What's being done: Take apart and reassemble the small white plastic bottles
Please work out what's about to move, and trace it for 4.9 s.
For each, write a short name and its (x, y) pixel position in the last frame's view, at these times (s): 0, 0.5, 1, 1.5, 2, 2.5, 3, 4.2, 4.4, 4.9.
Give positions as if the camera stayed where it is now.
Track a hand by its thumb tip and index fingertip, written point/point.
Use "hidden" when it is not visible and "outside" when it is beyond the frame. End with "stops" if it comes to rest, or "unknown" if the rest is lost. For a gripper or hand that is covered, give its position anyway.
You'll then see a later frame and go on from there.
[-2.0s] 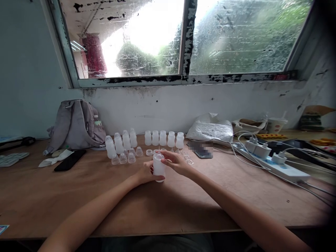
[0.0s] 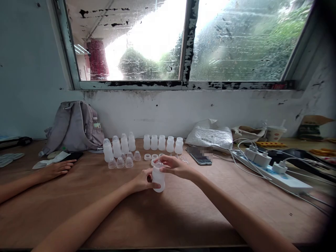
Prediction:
white plastic bottle: (159, 181) (158, 179) (156, 176) (158, 177) (158, 179) (158, 178) (157, 175) (159, 170) (160, 170) (160, 173)
white screw collar with teat: (158, 166) (159, 166) (156, 163) (158, 164) (158, 166) (158, 165) (157, 165) (149, 165) (149, 165) (148, 169)
clear dome cap: (129, 162) (129, 162) (129, 162) (129, 162) (129, 162) (129, 162) (129, 162) (141, 160) (144, 162) (146, 168)

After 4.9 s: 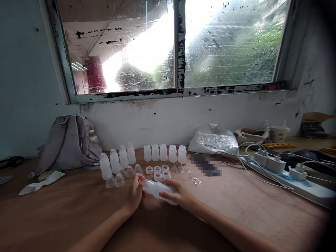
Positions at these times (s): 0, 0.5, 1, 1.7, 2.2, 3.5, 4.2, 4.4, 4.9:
white plastic bottle: (164, 192) (164, 198) (161, 184) (139, 152) stops
white screw collar with teat: (151, 187) (150, 193) (151, 169) hidden hidden (138, 147) stops
clear dome cap: (148, 186) (146, 192) (149, 167) (137, 141) hidden (138, 144) stops
white screw collar: (158, 176) (158, 176) (158, 176) (158, 176) (158, 176) (152, 176) (159, 191) stops
clear silicone teat: hidden hidden hidden hidden hidden (164, 184) (160, 191) stops
left hand: (143, 177)/(144, 182) (138, 186)/(142, 187) (150, 158)/(146, 154) (141, 141)/(140, 140) (141, 147)/(140, 142) (152, 179)/(151, 175) (163, 198)/(164, 185) (163, 199)/(163, 188) (159, 187)/(160, 189)
right hand: (161, 192)/(158, 186) (161, 194)/(158, 193) (166, 176)/(162, 175) (162, 183)/(161, 181) (160, 187)/(160, 185) (168, 179)/(167, 181) (171, 190)/(163, 180) (170, 189)/(163, 181) (168, 192)/(160, 183)

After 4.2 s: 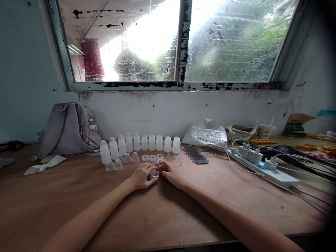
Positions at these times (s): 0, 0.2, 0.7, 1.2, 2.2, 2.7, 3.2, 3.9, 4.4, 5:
white plastic bottle: (144, 143) (144, 143) (144, 143) (144, 143) (144, 143) (144, 143) (144, 143) (144, 143) (150, 138) (153, 163)
white screw collar: (154, 174) (154, 175) (154, 176) (156, 171) (159, 171) (159, 171) (151, 163) (138, 160) (138, 159) (141, 159)
clear silicone teat: (154, 175) (154, 176) (154, 177) (156, 172) (157, 172) (156, 169) (147, 163) (138, 160) (137, 159) (141, 160)
left hand: (157, 180)/(158, 170) (157, 181)/(157, 172) (154, 172)/(155, 173) (152, 164)/(154, 167) (155, 178)/(157, 171) (156, 167)/(154, 165) (148, 160)/(149, 164) (134, 155)/(137, 162) (134, 155)/(137, 162) (138, 156)/(141, 162)
right hand: (164, 174)/(158, 166) (164, 174)/(158, 167) (162, 175)/(155, 168) (159, 170)/(159, 168) (160, 171)/(160, 166) (161, 169)/(160, 165) (158, 170)/(156, 163) (143, 145)/(144, 140) (151, 131)/(154, 127) (152, 172)/(154, 162)

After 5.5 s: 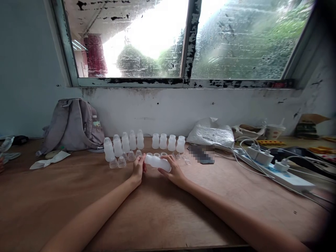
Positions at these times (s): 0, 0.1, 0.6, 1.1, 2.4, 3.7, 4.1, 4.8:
white plastic bottle: (160, 164) (160, 164) (161, 164) (158, 168) (160, 165) hidden (164, 171) (155, 173)
white screw collar: (148, 159) (148, 159) (150, 159) (146, 163) (150, 159) (152, 164) (153, 165) (155, 161)
left hand: (145, 155)/(145, 160) (145, 155)/(145, 161) (147, 156)/(148, 155) (145, 154)/(146, 161) (146, 157)/(146, 154) (153, 163)/(152, 162) (154, 166)/(153, 163) (152, 166)/(153, 165)

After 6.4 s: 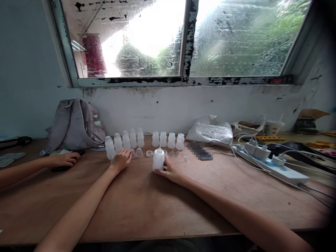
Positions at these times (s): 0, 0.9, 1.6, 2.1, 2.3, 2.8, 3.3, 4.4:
white plastic bottle: (156, 170) (155, 173) (156, 176) (157, 181) (157, 182) (159, 170) (160, 143) (148, 140)
white screw collar: (151, 161) (144, 167) (145, 170) (146, 174) (146, 174) (150, 162) (157, 134) hidden
clear silicone teat: (149, 157) (140, 165) (141, 168) hidden hidden hidden hidden hidden
clear dome cap: hidden hidden (141, 168) (143, 171) (143, 171) (148, 159) (156, 131) hidden

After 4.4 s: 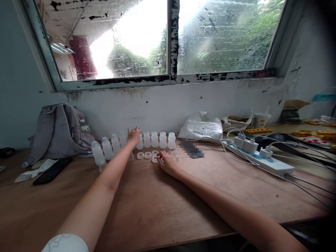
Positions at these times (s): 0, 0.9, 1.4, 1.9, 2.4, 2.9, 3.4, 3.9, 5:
white screw collar: (155, 160) (155, 160) (154, 160) (142, 151) (148, 156) (152, 163) (152, 164) (154, 160) (156, 160)
clear silicone teat: hidden hidden hidden (150, 168) (152, 165) (152, 164) (153, 165) (153, 162) (155, 162)
left hand: (141, 131)/(140, 130) (156, 164)/(158, 159) (155, 162)/(154, 159) (142, 151)/(143, 149) (148, 157)/(150, 153) (155, 166)/(155, 160) (153, 161)/(154, 159) (152, 156)/(154, 156) (152, 162)/(156, 159)
right hand: (158, 158)/(157, 157) (167, 153)/(166, 149) (172, 153)/(173, 153) (152, 168)/(149, 163) (156, 164)/(154, 162) (159, 164)/(155, 160) (159, 165)/(154, 160) (156, 161)/(157, 159) (158, 160)/(158, 155)

